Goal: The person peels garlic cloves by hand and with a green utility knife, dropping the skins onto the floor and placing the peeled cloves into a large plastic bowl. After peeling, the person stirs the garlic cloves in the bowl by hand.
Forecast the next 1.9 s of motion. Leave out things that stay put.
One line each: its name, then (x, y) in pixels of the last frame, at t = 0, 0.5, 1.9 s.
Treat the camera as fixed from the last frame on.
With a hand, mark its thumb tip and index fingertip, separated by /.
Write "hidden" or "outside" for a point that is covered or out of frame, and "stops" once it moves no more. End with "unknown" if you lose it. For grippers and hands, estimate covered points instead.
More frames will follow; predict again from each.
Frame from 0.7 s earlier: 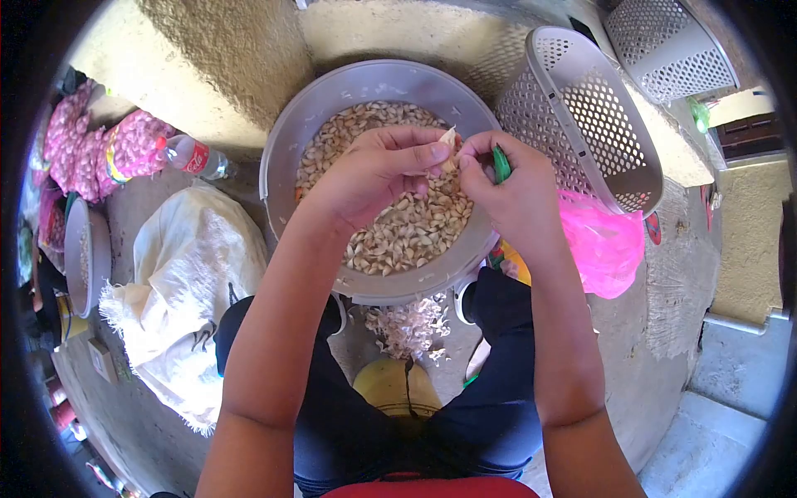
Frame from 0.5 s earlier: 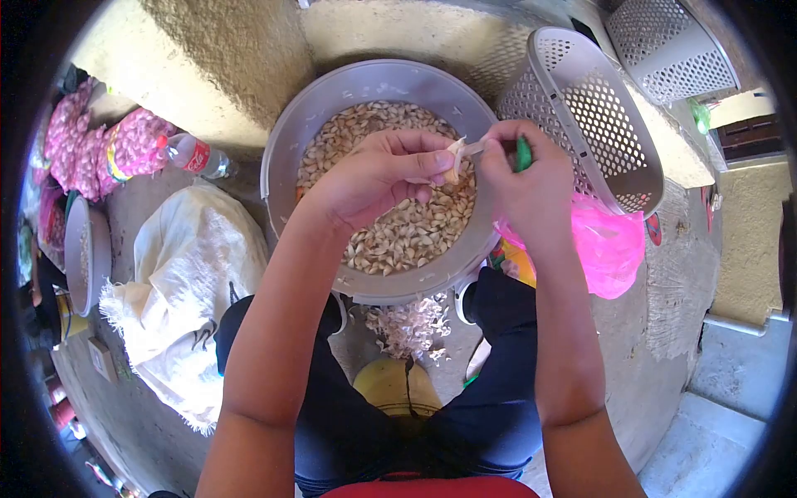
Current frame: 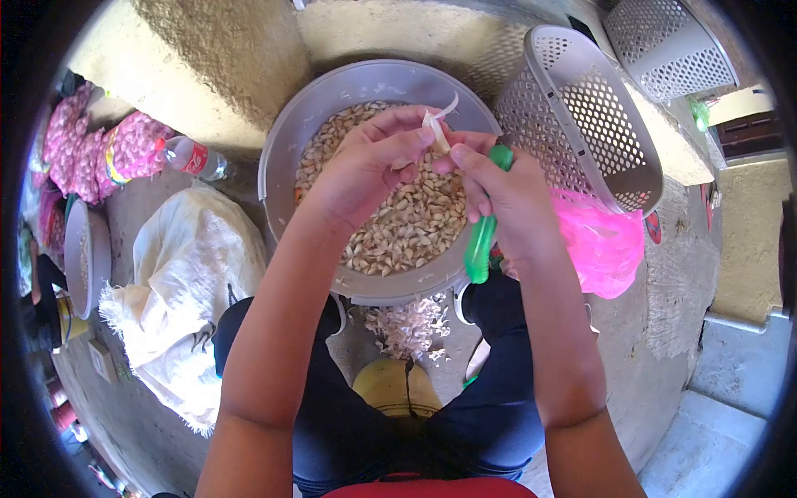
garlic clove: (437, 136) (450, 140) (456, 147)
left hand: (425, 135)/(432, 119) (441, 144)/(436, 134) (439, 138)/(439, 142)
right hand: (457, 151)/(447, 146) (455, 147)/(463, 150) (441, 150)/(449, 153)

